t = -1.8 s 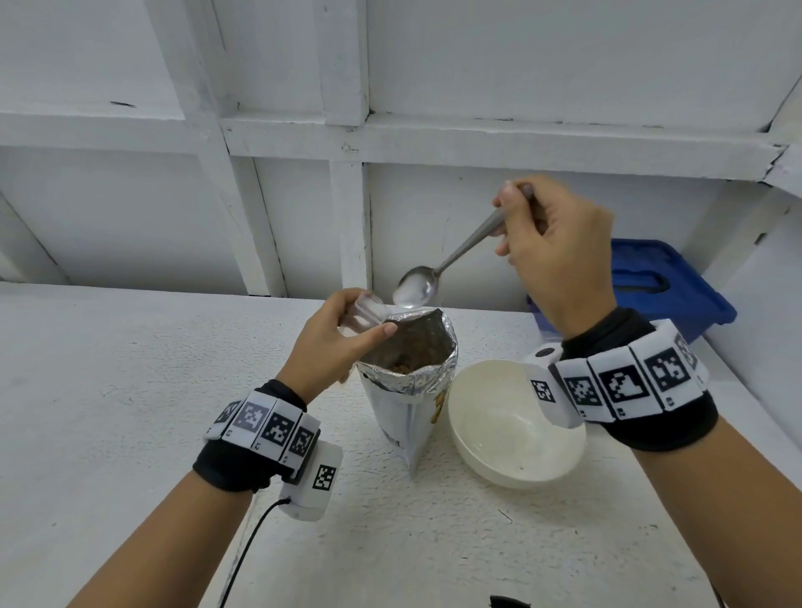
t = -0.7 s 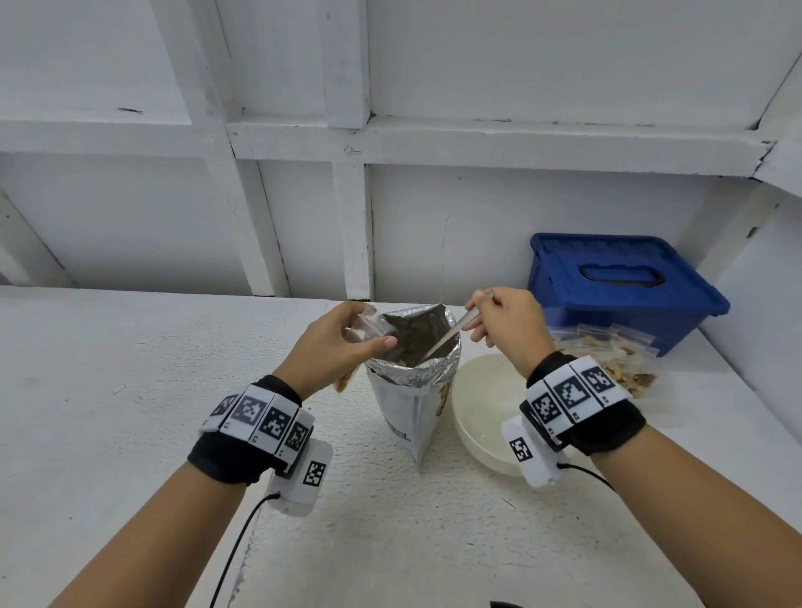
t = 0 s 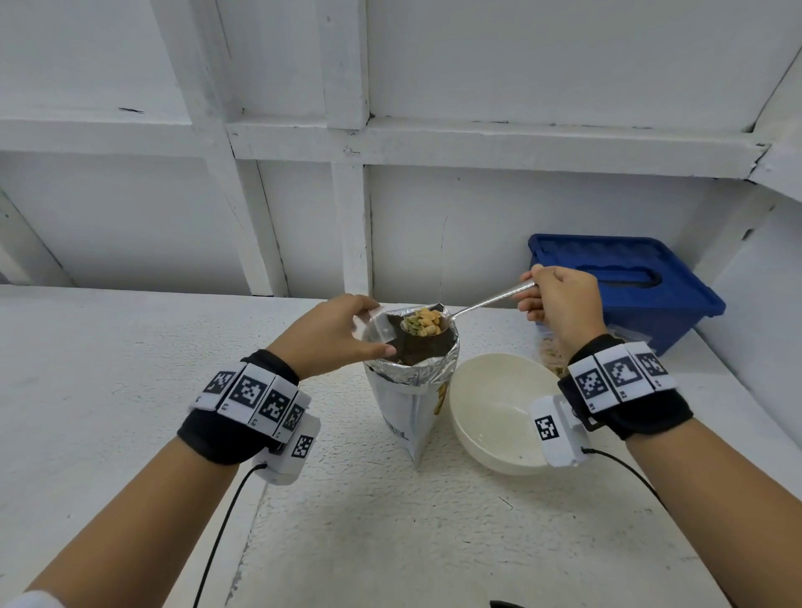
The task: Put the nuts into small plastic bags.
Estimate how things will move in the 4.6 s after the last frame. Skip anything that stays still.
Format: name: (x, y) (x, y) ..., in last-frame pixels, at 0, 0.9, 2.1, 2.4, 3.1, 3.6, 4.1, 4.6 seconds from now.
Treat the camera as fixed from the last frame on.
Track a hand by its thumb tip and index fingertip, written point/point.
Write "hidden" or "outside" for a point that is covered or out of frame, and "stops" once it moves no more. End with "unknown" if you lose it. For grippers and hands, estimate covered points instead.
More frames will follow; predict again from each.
metal spoon: (471, 308) (448, 279) (429, 341) (436, 337) (453, 327) (469, 297) (463, 295) (435, 262)
small clear zip bag: (376, 331) (390, 323) (361, 333) (360, 332) (366, 327) (384, 325) (399, 329) (383, 317)
left hand: (398, 343)/(383, 299) (418, 336)/(401, 299) (392, 328)/(375, 306) (392, 331)/(377, 308) (392, 335)/(380, 307) (409, 342)/(396, 303) (421, 347)/(406, 309) (412, 325)/(393, 299)
right hand: (538, 266)/(520, 279) (487, 222)/(472, 235) (428, 304)/(426, 316) (437, 294)/(432, 315) (507, 276)/(491, 291) (530, 250)/(513, 265) (512, 248)/(496, 263) (469, 195)/(457, 213)

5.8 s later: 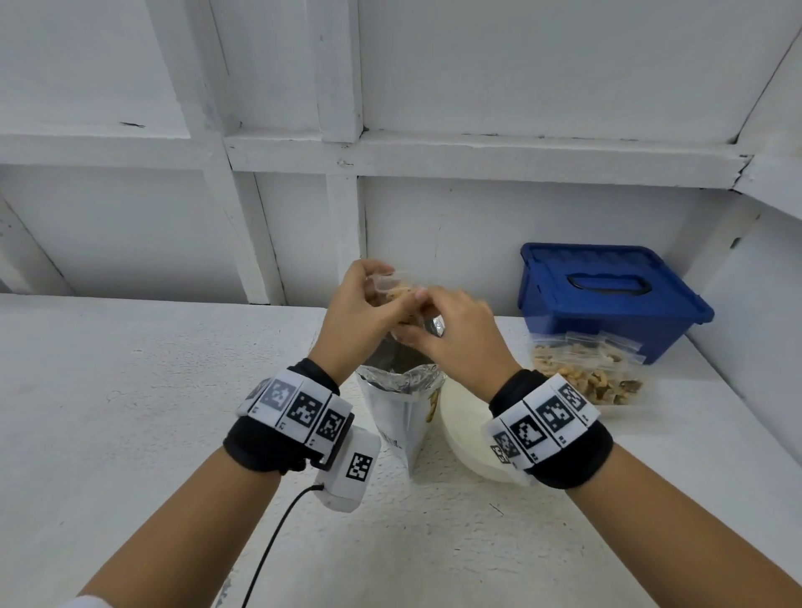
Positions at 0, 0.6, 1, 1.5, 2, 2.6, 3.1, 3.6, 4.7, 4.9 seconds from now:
small clear zip bag: (393, 298) (429, 330) (590, 319) (626, 367) (618, 374) (611, 375) hidden hidden hidden hidden
small clear zip bag: hidden hidden hidden hidden hidden hidden hidden (488, 419) (400, 346) (413, 358)
left hand: (418, 287)/(393, 267) (392, 300)/(399, 300) (314, 377)/(310, 370) (320, 413)/(305, 383) (320, 415)/(306, 385) (320, 414)/(306, 385) (319, 413)/(307, 384) (320, 414)/(309, 388) (437, 353)/(410, 307) (442, 386)/(423, 308)
right hand: (393, 323)/(407, 301) (453, 295)/(442, 304) (617, 296)/(604, 298) (649, 345)/(643, 353) (626, 369)/(641, 367) (625, 364)/(641, 363) (473, 458)/(477, 414) (495, 417)/(496, 428) (432, 364)/(427, 348) (439, 346)/(429, 341)

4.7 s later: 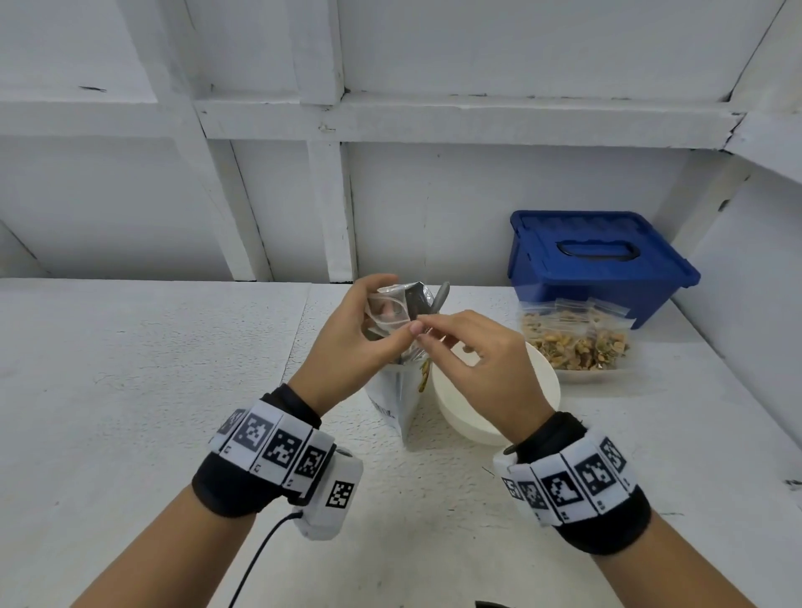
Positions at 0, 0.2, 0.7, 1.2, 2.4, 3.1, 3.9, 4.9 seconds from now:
metal spoon: (437, 302) (437, 302) (437, 302) (437, 292) (425, 312) (440, 302) (425, 275) (403, 317)
small clear zip bag: (390, 316) (403, 328) (393, 340) (352, 326) (353, 323) (355, 314) (366, 306) (340, 319)
left hand: (427, 321)/(399, 276) (433, 354)/(412, 277) (429, 369)/(411, 318) (386, 350)/(361, 312) (372, 338)/(355, 304) (375, 327)/(359, 290) (395, 320)/(376, 280) (370, 313)/(357, 287)
right hand: (422, 333)/(417, 318) (429, 315)/(419, 309) (420, 339)/(392, 324) (424, 280)/(442, 262) (422, 295)/(414, 312) (485, 263)/(470, 275) (463, 233)/(449, 246) (405, 297)/(401, 299)

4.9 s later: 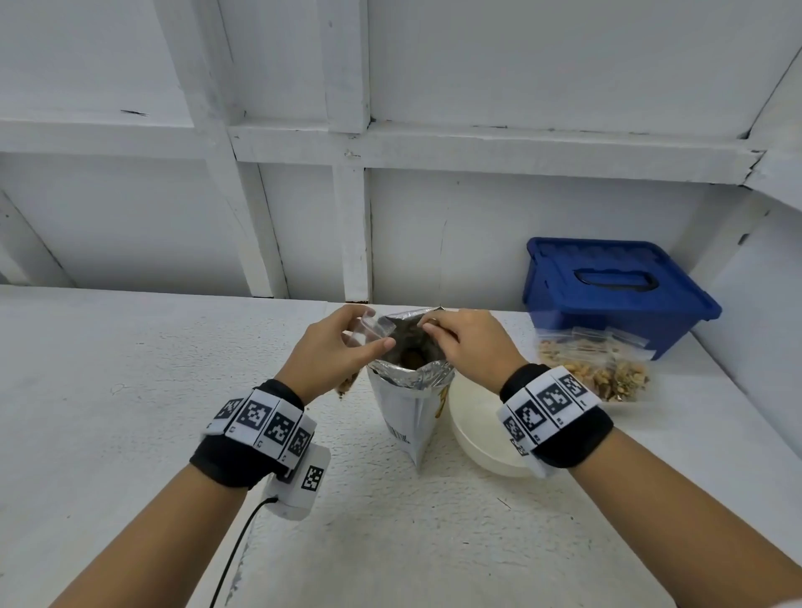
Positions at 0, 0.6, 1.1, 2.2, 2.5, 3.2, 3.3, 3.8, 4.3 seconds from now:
metal spoon: (422, 341) (442, 333) (451, 335) (456, 305) (436, 275) (428, 334) (422, 345) (445, 340) (464, 322)
small clear zip bag: (361, 341) (361, 345) (360, 342) (391, 331) (382, 322) (360, 340) (359, 340) (360, 339) (366, 334)
left hand: (391, 336)/(378, 310) (392, 340)/(377, 313) (392, 344)/(377, 308) (415, 347)/(399, 302) (411, 335)/(392, 300) (389, 331)/(377, 307) (389, 331)/(376, 307) (390, 335)/(378, 307) (393, 338)/(378, 299)
right hand: (425, 322)/(420, 323) (445, 305)/(435, 325) (497, 296)/(481, 308) (504, 266)/(489, 276) (471, 223)/(455, 238) (432, 316)/(424, 320) (424, 330)/(414, 330) (468, 294)/(456, 315) (518, 283)/(500, 295)

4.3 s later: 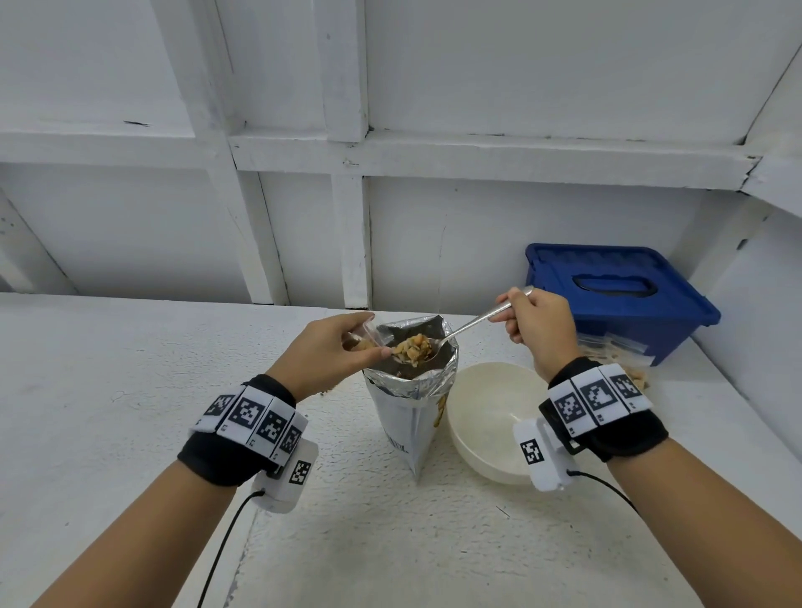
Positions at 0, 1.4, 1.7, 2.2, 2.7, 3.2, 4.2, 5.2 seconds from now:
metal spoon: (461, 328) (441, 255) (460, 292) (449, 330) hidden hidden (448, 347) (448, 347)
small clear zip bag: (363, 341) (366, 334) (357, 333) (371, 322) (395, 319) (394, 333) (610, 335) (637, 369)
left hand: (390, 345)/(375, 306) (393, 327)/(377, 302) (378, 318)/(367, 294) (381, 286)/(378, 283) (399, 297)/(396, 273) (394, 300)/(395, 301) (323, 403)/(315, 383) (327, 415)/(314, 385)
right hand: (515, 289)/(497, 301) (487, 205)/(469, 214) (496, 244)/(482, 253) (425, 321)/(431, 322) (400, 335)/(399, 318) (413, 308)/(407, 296) (639, 317)/(628, 322) (632, 363)/(654, 348)

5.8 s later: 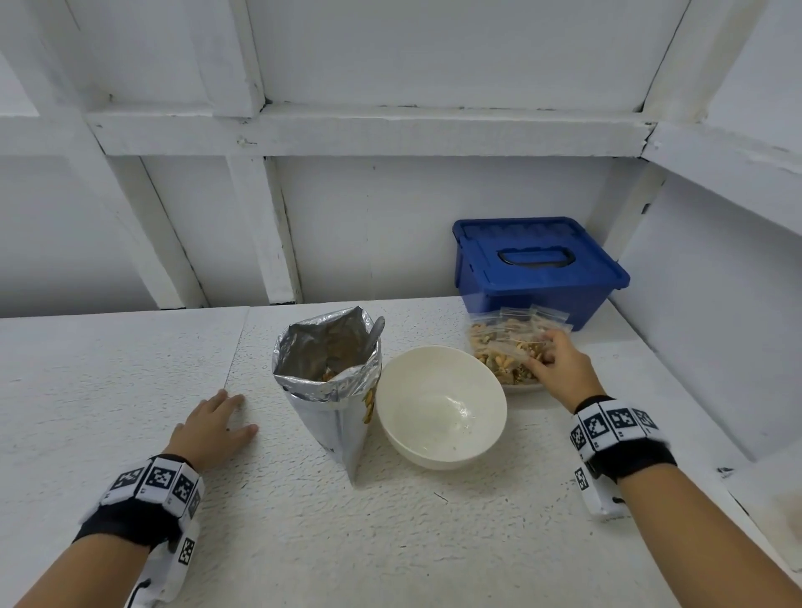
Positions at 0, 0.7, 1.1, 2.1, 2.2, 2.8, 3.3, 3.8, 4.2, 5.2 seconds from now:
small clear zip bag: hidden hidden (432, 430) (360, 323) (347, 323) (338, 347) (319, 350) (287, 346) (273, 349) (269, 347)
left hand: (255, 423)/(238, 392) (255, 422)/(239, 392) (255, 421)/(240, 392) (330, 319)/(335, 295) (349, 321)/(355, 296) (332, 334)/(337, 294) (349, 385)/(346, 313) (317, 366)/(309, 326) (303, 357)/(291, 337) (301, 355)/(287, 329)
right hand: (525, 359)/(537, 337) (445, 394)/(447, 375) (435, 436)/(432, 419) (370, 305)/(378, 270) (360, 308)/(359, 274) (365, 327)/(366, 302) (338, 351)/(319, 349) (358, 315)/(332, 304) (354, 331)/(364, 332) (394, 296)/(383, 305)

